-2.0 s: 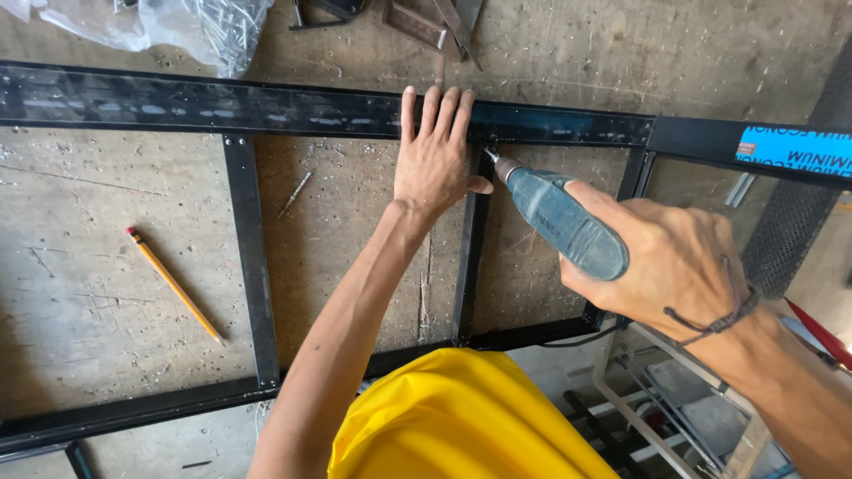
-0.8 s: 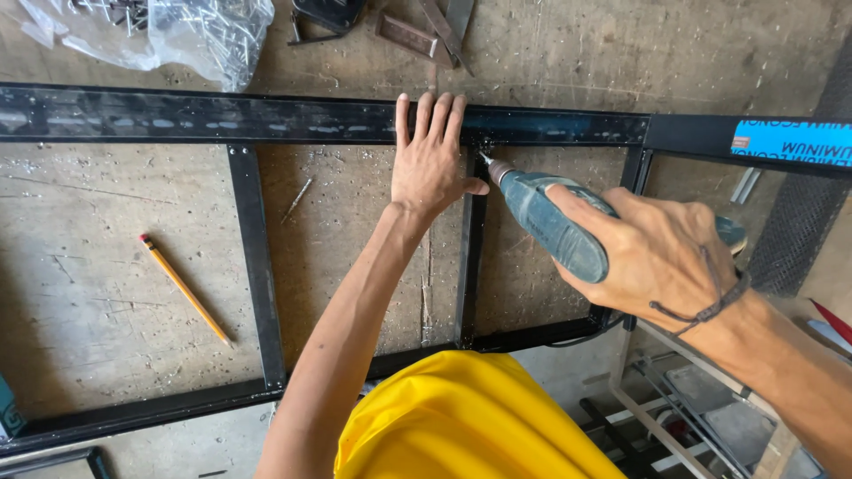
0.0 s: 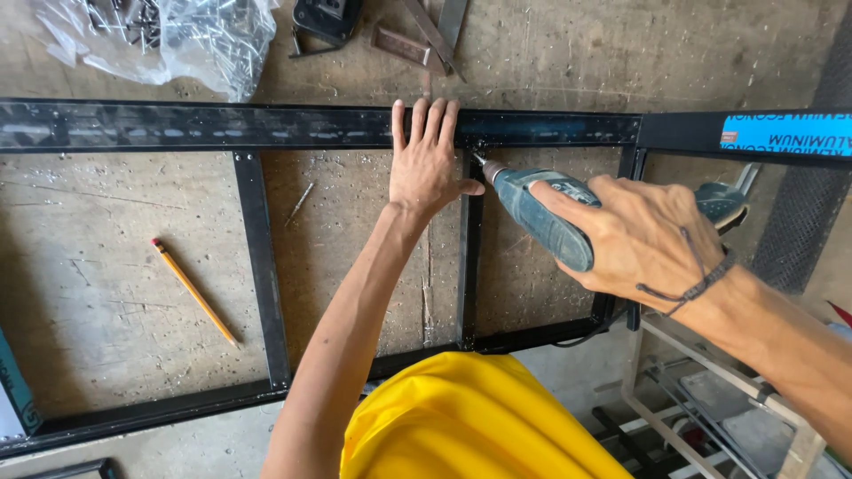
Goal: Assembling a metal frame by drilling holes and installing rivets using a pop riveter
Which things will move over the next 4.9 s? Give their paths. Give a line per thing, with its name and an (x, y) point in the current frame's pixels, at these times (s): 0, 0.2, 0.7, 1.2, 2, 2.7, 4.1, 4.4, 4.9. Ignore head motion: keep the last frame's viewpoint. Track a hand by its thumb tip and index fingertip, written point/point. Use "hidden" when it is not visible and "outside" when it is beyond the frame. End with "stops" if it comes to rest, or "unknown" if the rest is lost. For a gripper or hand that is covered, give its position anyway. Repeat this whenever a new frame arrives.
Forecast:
teal electric drill: (549, 216) (545, 213) (677, 242) (579, 277) (548, 274) stops
green-handled pop riveter: hidden hidden (650, 272) (650, 272) (652, 262) (557, 362) (557, 195) (538, 184) (537, 176)
pop rivet: hidden hidden hidden hidden hidden (615, 348) (491, 144) hidden hidden
left hand: (484, 194)/(452, 99) (484, 193)/(451, 100) (478, 192)/(448, 98) (122, 23)/outside (134, 85)/(159, 110) (596, 338)/(582, 325) (482, 196)/(454, 107) (479, 195)/(447, 98) (480, 194)/(445, 96)
right hand: (564, 249)/(537, 181) (558, 250)/(536, 179) (687, 317)/(702, 196) (548, 300)/(609, 269) (640, 272)/(649, 272) (583, 369)/(507, 352) (558, 221)/(563, 192) (549, 205)/(549, 173) (546, 196)/(547, 170)

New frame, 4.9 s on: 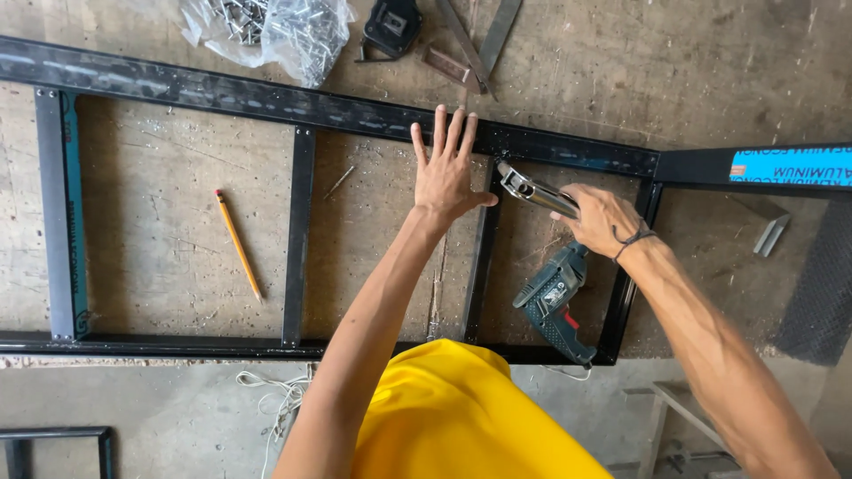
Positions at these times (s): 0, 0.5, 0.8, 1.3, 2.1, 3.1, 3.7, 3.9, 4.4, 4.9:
green-handled pop riveter: (549, 198) (544, 189) (546, 190) (545, 180) (558, 209) (558, 212) (545, 213) (541, 194) (576, 320) (606, 432)
left hand: (494, 205)/(473, 116) (493, 206)/(473, 115) (492, 207)/(472, 116) (493, 205)/(472, 115) (493, 207)/(472, 115) (495, 204)/(473, 114) (494, 205)/(471, 114) (493, 207)/(471, 115) outside outside
right hand: (556, 217)/(559, 196) (556, 206)/(567, 187) (574, 212)/(576, 201) (546, 216)/(560, 193) (547, 226)/(573, 230) (557, 243)/(568, 238) (521, 225)/(539, 238) (521, 217)/(537, 214) unknown

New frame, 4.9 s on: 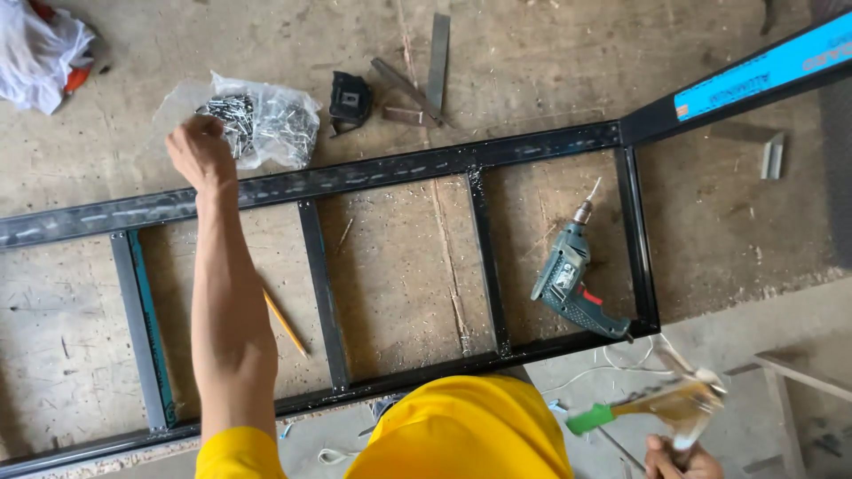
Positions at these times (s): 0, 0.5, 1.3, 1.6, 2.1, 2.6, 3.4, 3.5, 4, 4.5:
green-handled pop riveter: (663, 403) (531, 323) (535, 334) (557, 326) (576, 398) (564, 393) (575, 373) (573, 372) (554, 368) (573, 371)
pop rivet: hidden (498, 275) (482, 250) (511, 248) hidden hidden hidden hidden hidden hidden
left hand: (205, 136)/(224, 125) (476, 265)/(477, 261) (553, 359)/(468, 261) (563, 332)/(502, 247) (502, 380)/(515, 319) stops
right hand: (652, 443)/(648, 448) (559, 327)/(498, 327) (507, 360)/(508, 363) (516, 363)/(512, 334) (555, 404)/(583, 418) (551, 405)/(570, 411) (591, 409)/(604, 402) (599, 407)/(601, 402) (557, 383)/(563, 367) (599, 403)/(603, 389)

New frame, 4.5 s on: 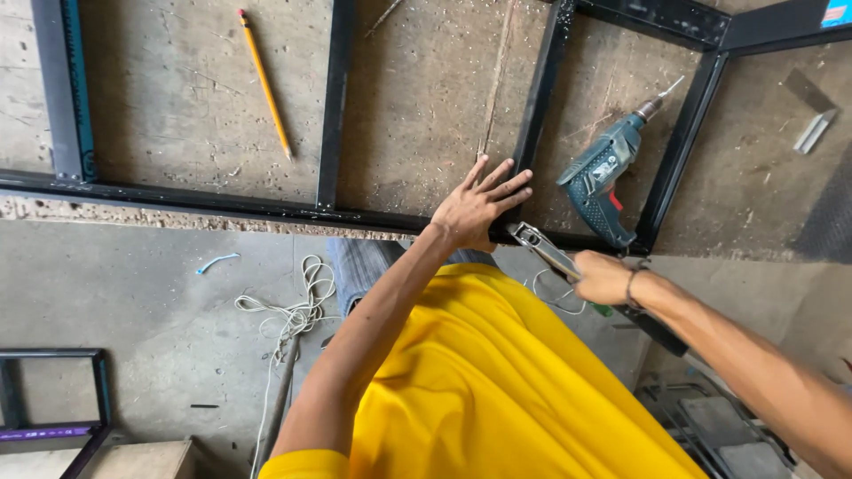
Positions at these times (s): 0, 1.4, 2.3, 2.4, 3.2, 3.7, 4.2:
green-handled pop riveter: (562, 263) (558, 272) (559, 319) (550, 341) (696, 273) outside outside
yellow pencil: (266, 84) (266, 84) (266, 84) (266, 84) (266, 84) (266, 84) (267, 63)
left hand: (491, 247)/(532, 191) (491, 245)/(532, 192) (504, 211)/(508, 162) (451, 148)/(467, 127) outside outside (281, 63)/(260, 74)
right hand: (578, 296)/(582, 286) (574, 308)/(567, 293) (546, 332)/(555, 329) (547, 360)/(550, 372) (698, 291)/(700, 246) (617, 18)/outside outside

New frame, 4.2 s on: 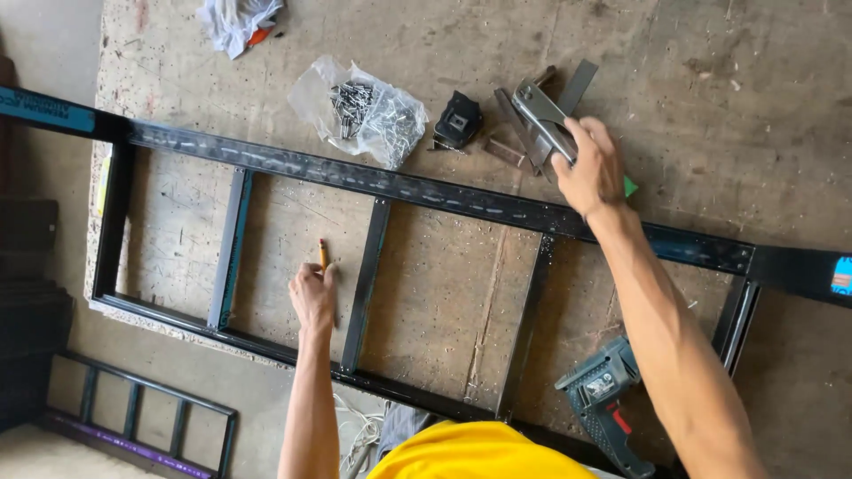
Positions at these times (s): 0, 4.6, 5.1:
black aluminum frame with blue film: (366, 279) (80, 367) outside
left hand: (335, 265)/(323, 269) (127, 417)/(165, 418) outside

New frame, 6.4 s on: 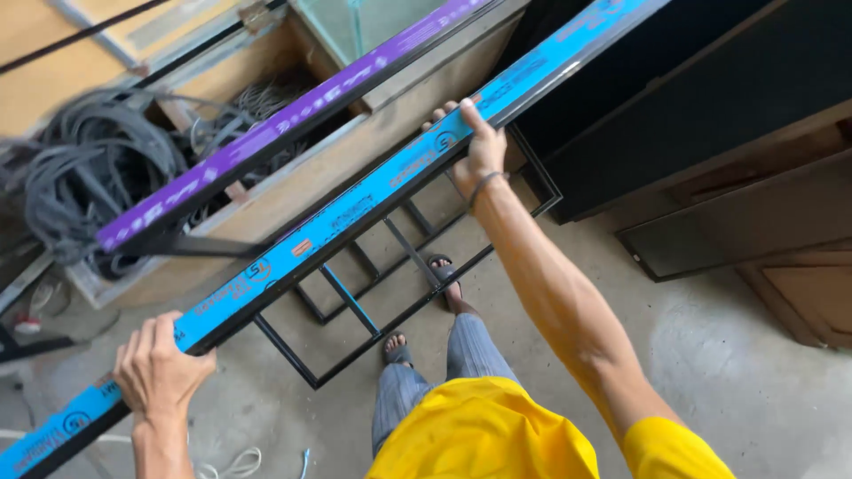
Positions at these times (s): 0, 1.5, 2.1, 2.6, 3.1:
black aluminum frame with blue film: (386, 246) (371, 174) (354, 175) (369, 167) (364, 172)
left hand: (200, 342)/(179, 319) (208, 250)/(188, 224) (204, 233)/(190, 203) (229, 242)/(197, 204) (295, 275)/(267, 262)
right hand: (462, 101)/(468, 104) (420, 58)/(439, 67) (415, 49)/(432, 75) (414, 47)/(422, 71) (460, 117)/(466, 120)

